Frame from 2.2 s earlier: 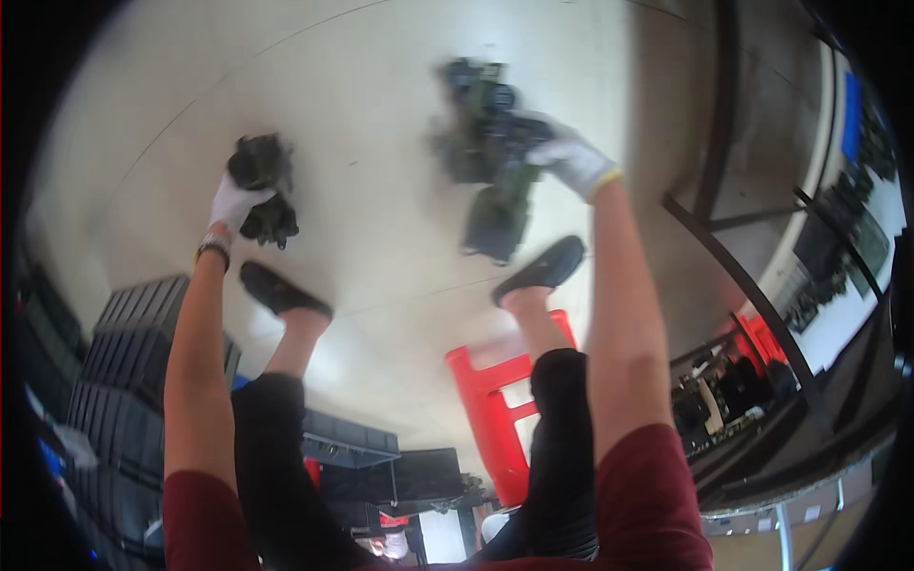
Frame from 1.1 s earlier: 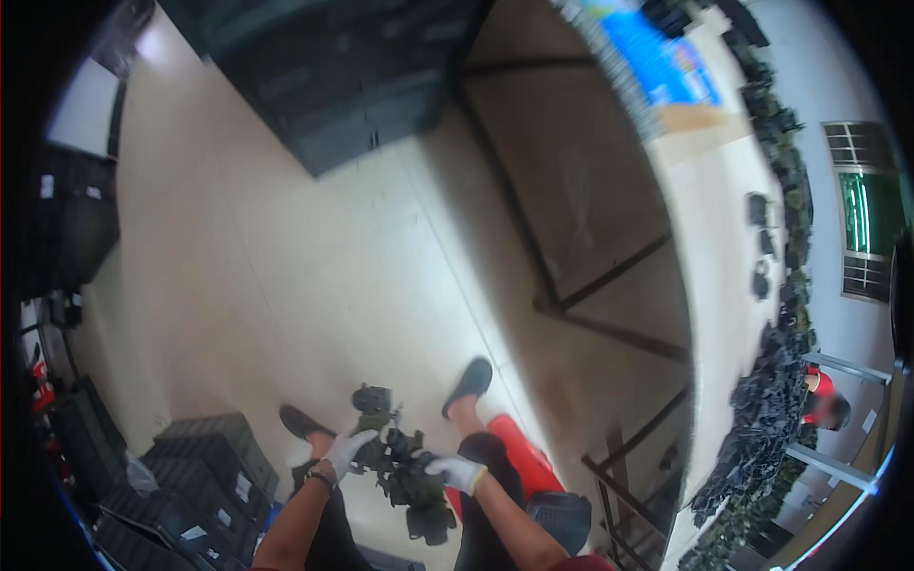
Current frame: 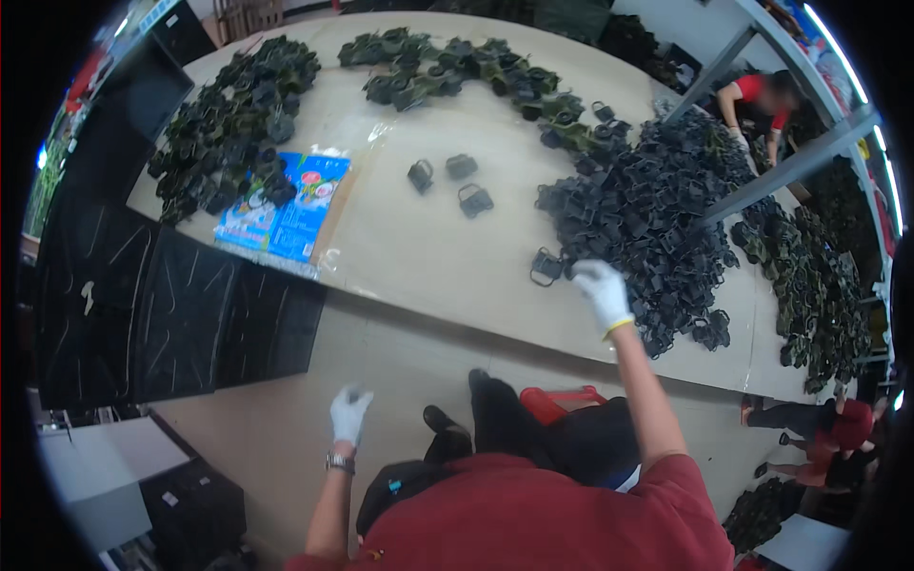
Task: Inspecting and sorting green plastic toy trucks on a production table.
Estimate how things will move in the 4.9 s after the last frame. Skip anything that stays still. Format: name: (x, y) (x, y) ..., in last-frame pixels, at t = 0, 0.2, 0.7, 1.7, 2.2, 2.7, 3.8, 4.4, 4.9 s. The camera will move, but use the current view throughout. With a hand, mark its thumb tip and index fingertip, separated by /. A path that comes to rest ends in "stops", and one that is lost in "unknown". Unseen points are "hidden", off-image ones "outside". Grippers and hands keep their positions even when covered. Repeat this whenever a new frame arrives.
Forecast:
black plastic seat frame: (420, 176) (420, 176) (447, 181) hidden hidden hidden hidden hidden hidden
cluster of green toy trucks: (457, 71) (457, 71) (457, 71) (457, 71) (399, 67) (316, 92) hidden hidden hidden
green toy truck: (588, 146) (588, 146) (578, 136) (561, 121) (439, 150) (409, 212) hidden hidden hidden
pile of black plastic seat frames: (650, 221) (650, 221) (650, 221) (650, 221) (650, 221) (650, 221) (650, 221) (642, 244) (650, 252)
left hand: (371, 394)/(361, 384) (409, 310)/(387, 286) (457, 171)/(445, 157) (424, 119)/(428, 86) (387, 115)/(394, 88) (301, 124)/(296, 101) (441, 254)/(461, 188) (558, 308)/(582, 242) (593, 328)/(616, 294)
right hand: (572, 275)/(571, 265) (616, 170)/(626, 141) (602, 155)/(600, 125) (589, 84)/(598, 89) (450, 81)/(456, 60) (374, 104)/(371, 76) (546, 311)/(583, 276) (612, 349)/(663, 337) (619, 332)/(662, 335)

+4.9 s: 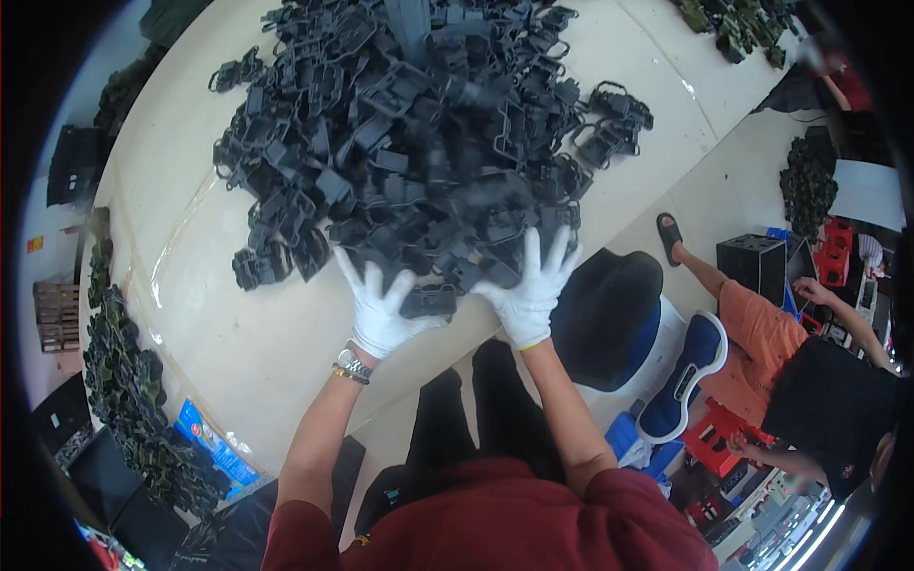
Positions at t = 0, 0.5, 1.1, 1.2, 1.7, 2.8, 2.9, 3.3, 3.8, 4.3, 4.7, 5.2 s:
pile of black plastic seat frames: (414, 143) (444, 89) (434, 64) (458, 56) (446, 83) (413, 94) (420, 84) (453, 58) (497, 48) (488, 101) (488, 101) (483, 54)
left hand: (441, 315)/(416, 270) (519, 232)/(531, 174) (590, 73)/(588, 12) (615, 77)/(607, 16) (591, 121)/(595, 73) (367, 207)/(311, 174) (412, 197)/(342, 173) (526, 159)/(492, 120) (579, 57)/(560, 25) (489, 248)/(434, 184) (421, 278)/(357, 217) (524, 221)/(508, 165)
right hand: (473, 286)/(530, 228) (569, 185)/(620, 164) (617, 65)/(645, 49) (644, 69)/(661, 51) (652, 3)/outside (404, 261)/(386, 234) (434, 242)/(420, 221) (526, 172)/(525, 148) (562, 95)/(566, 82) (703, 146)/(699, 135) (526, 309)/(507, 297) (640, 231)/(636, 231)

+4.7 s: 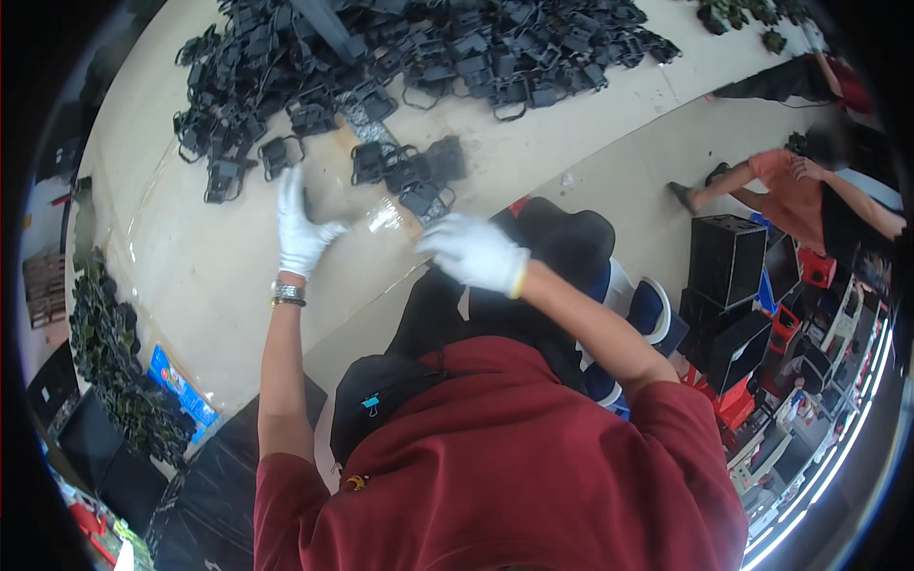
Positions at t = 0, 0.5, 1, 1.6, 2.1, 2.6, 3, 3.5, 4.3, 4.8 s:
pile of black plastic seat frames: (407, 57) (425, 13) (430, 23) (437, 44) (437, 44) (459, 37) (473, 23) (479, 13) stops
left hand: (350, 222)/(295, 167) (453, 170)/(436, 117) (463, 171)/(430, 124) (449, 174)/(421, 116) (441, 165)/(398, 114) (443, 174)/(397, 130) (439, 150)/(412, 112) (451, 165)/(425, 136) (468, 187)/(469, 170) (470, 178)/(464, 166)
right hand: (443, 254)/(426, 242) (583, 189)/(578, 188) (611, 211)/(610, 216) (579, 233)/(578, 232) (545, 255)/(543, 256) (573, 223)/(570, 222) (600, 209)/(598, 206) outside (705, 12)/(694, 3) unknown

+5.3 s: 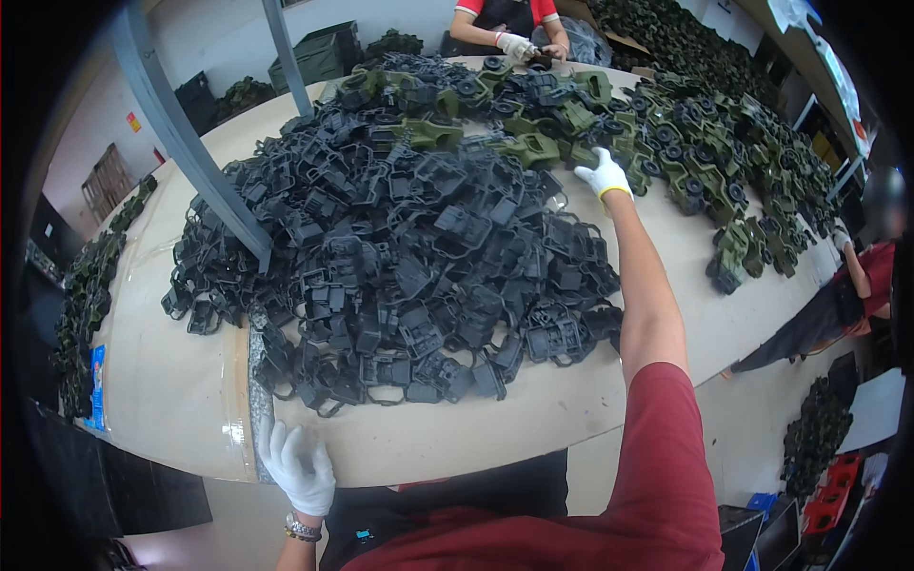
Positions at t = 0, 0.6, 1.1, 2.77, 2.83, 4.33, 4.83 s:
green toy truck: (578, 148) (615, 165) (386, 373) (397, 366) (393, 367) (321, 417) (138, 284)
black plastic seat frame: hidden hidden hidden (526, 442) (485, 465) (380, 458) hidden
green toy truck: hidden hidden hidden hidden hidden (695, 262) (638, 151)
left hand: (311, 447)/(295, 431) (313, 447)/(298, 432) (322, 430)/(412, 376) (393, 437)/(411, 404) (404, 442)/(414, 408) (287, 432)/(329, 415) (144, 348)/(149, 347)
right hand: (574, 169)/(594, 146) (621, 168)/(622, 166) (464, 484)/(448, 437) (512, 463)/(527, 393) (471, 497)/(482, 424) (399, 531)/(392, 435) (611, 166)/(648, 137)

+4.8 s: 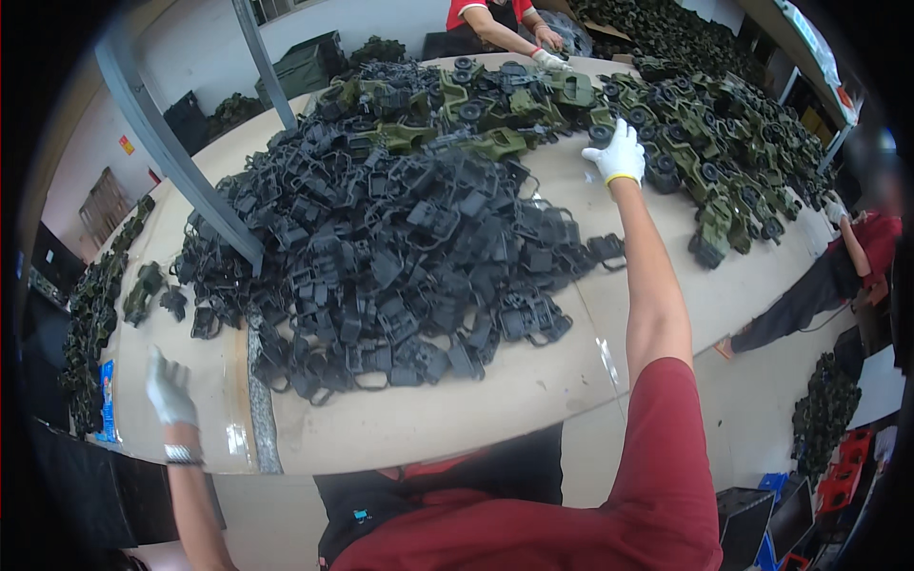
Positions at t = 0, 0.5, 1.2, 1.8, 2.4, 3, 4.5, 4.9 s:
green toy truck: (614, 136) (628, 139) (388, 479) (382, 507) (348, 443) (327, 458) hidden hidden
black plastic seat frame: (607, 251) (607, 251) (594, 251) (601, 313) (461, 459) (435, 475) hidden hidden
green toy truck: hidden hidden hidden hidden hidden hidden (575, 129) (599, 142)
left hand: (152, 350)/(157, 351) (279, 370)/(280, 353) (334, 407)/(372, 389) (328, 424)/(363, 399) (402, 420)/(411, 395) (394, 450)/(405, 424) (154, 343)/(161, 340) (256, 357)/(243, 327)
right hand: (589, 153)/(624, 121) (613, 154)/(636, 127) (588, 247)/(577, 221) (584, 337)/(586, 285) (464, 474)/(441, 413) (439, 500)/(422, 440) (550, 138)/(586, 131) (640, 130)/(628, 130)

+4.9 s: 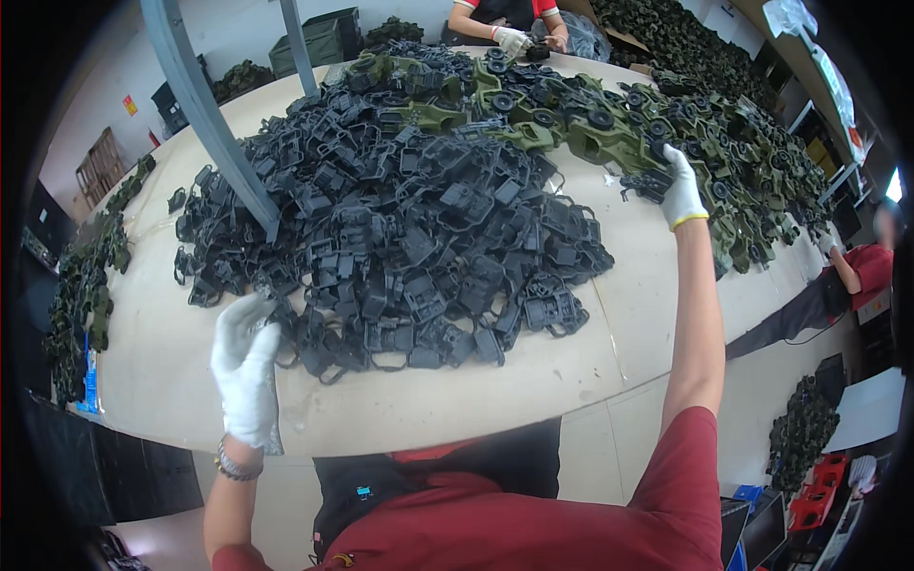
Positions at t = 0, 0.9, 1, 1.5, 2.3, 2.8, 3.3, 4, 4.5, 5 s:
green toy truck: (621, 150) (414, 428) (424, 428) (418, 418) (393, 380) (360, 406) (370, 446) hidden hidden hidden
black plastic seat frame: (554, 310) (551, 302) (549, 301) (599, 314) (478, 447) (461, 450) (420, 429) hidden hidden hidden
green toy truck: hidden hidden hidden hidden hidden hidden hidden (502, 137) (536, 112) (368, 332)
left hand: (270, 332)/(255, 299) (390, 450)/(428, 401) (398, 454)/(434, 401) (394, 417)/(432, 387) (422, 411)/(423, 382) (362, 394)/(388, 368) (423, 453)/(405, 401) (216, 310)/(220, 298) (433, 311)/(424, 277) (359, 317)/(373, 295)
right hand: (662, 143)/(650, 142) (553, 331)/(578, 284) (547, 328)/(576, 278) (586, 322)/(612, 303) (461, 467)/(468, 403) (440, 509)/(452, 399) (412, 502)/(416, 409) (517, 138)/(530, 140) (568, 114)/(583, 131) (568, 254)/(563, 244)

